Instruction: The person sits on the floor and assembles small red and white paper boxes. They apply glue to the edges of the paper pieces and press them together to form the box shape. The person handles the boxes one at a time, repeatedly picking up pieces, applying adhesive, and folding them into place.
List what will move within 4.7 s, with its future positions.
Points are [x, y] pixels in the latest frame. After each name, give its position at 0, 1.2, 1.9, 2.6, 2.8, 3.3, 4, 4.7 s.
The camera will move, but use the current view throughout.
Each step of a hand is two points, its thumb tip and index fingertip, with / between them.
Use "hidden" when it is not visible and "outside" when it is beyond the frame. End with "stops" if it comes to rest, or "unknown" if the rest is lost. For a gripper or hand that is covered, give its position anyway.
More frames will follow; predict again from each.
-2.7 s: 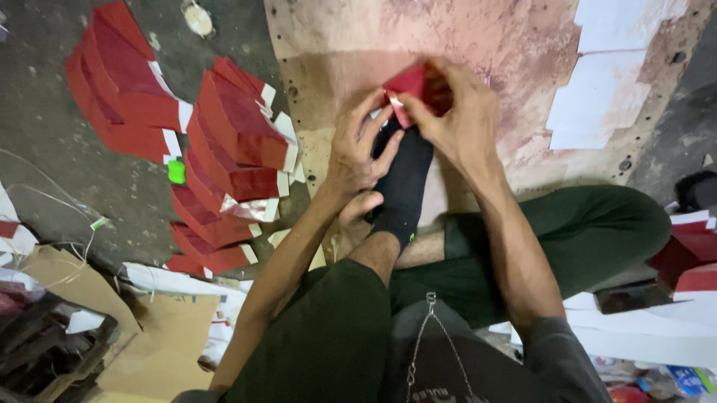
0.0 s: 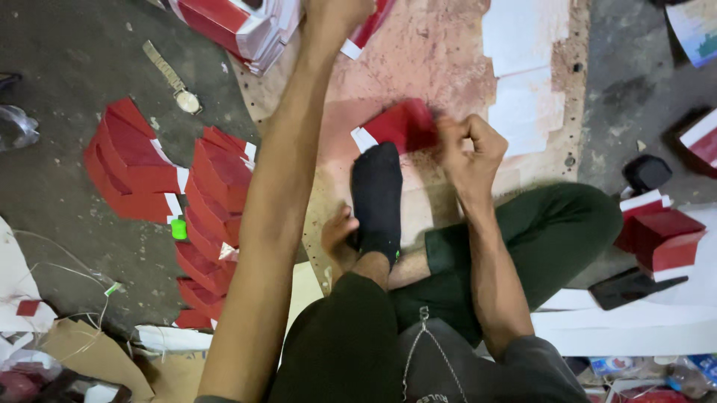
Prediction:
bunch of red and white paper box pieces: hidden [395, 120] [381, 121] [386, 124] [382, 124] [382, 139] [379, 129] [377, 129]
right hand: [452, 110]/[457, 128] [394, 141]/[407, 140] [411, 116]/[411, 101] [401, 118]/[414, 98] [400, 124]/[410, 106] [400, 120]/[410, 108] [395, 128]/[402, 115] [387, 126]/[398, 108]

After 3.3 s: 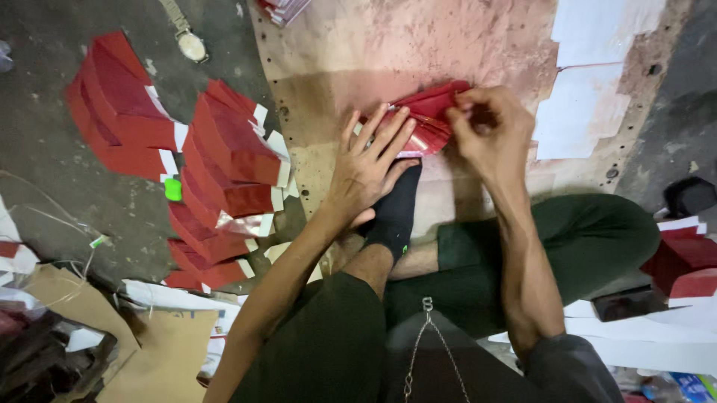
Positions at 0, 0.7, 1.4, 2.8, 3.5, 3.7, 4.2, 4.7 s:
bunch of red and white paper box pieces: [426, 118] [425, 105] [423, 106] [421, 106] [411, 107] [409, 101] [407, 108] [404, 112]
left hand: [413, 156]/[410, 114] [414, 157]/[409, 114] [411, 155]/[409, 114] [406, 148]/[400, 106] [405, 151]/[393, 105] [403, 152]/[392, 107] stops
right hand: [452, 97]/[466, 84] [445, 107]/[457, 92] [438, 104]/[455, 84] [435, 96]/[450, 75] [428, 98]/[441, 76] [424, 101]/[439, 80] [420, 101]/[434, 79] [416, 100]/[428, 80]

